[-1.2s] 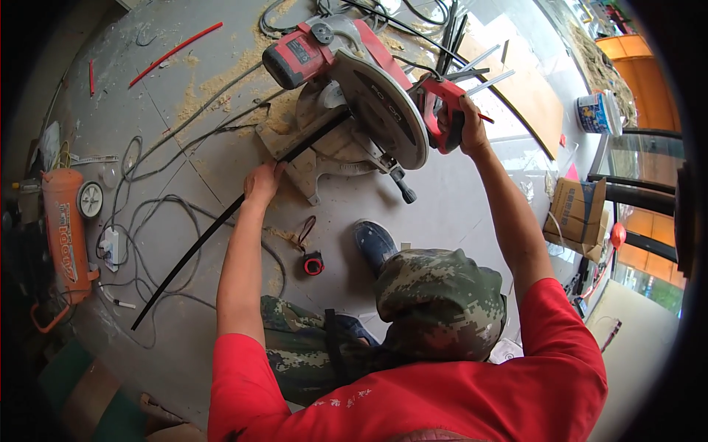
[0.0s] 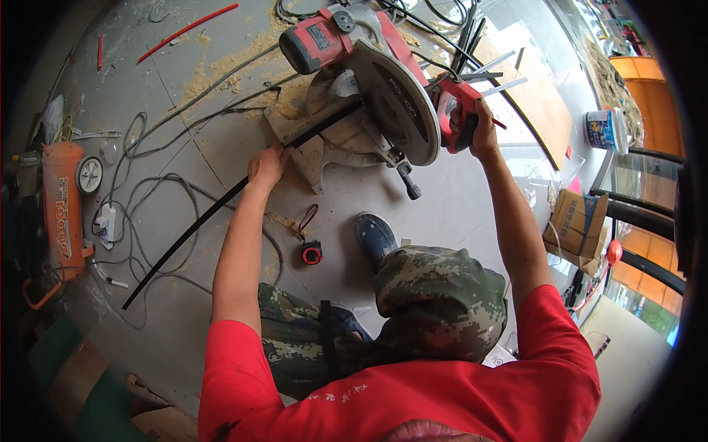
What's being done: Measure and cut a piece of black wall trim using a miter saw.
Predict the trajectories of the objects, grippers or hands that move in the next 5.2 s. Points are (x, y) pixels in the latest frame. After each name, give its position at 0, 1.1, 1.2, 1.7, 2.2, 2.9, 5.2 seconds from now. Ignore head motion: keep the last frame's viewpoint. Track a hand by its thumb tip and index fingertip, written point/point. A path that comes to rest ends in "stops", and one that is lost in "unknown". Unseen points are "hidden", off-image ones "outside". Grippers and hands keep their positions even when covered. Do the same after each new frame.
long black wall trim strip: (234, 191) (228, 198) (229, 197) (230, 192) (221, 202) (220, 204) (263, 260)
red and silver miter saw: (374, 93) (372, 93) (374, 91) (396, 88) (382, 85) (383, 86) (356, 89)
small red pencil: (499, 124) (497, 125) (499, 124) hidden hidden hidden (459, 225)
left hand: (288, 151)/(281, 152) (290, 150)/(282, 151) (291, 149)/(284, 150) (297, 150)/(292, 154) (298, 146)/(290, 148) (297, 146)/(290, 150) (319, 256)/(323, 236)
right hand: (477, 98)/(458, 107) (478, 100)/(457, 109) (480, 100)/(459, 109) (484, 96)/(459, 93) (486, 93)/(464, 102) (484, 93)/(461, 99) (467, 200)/(469, 197)

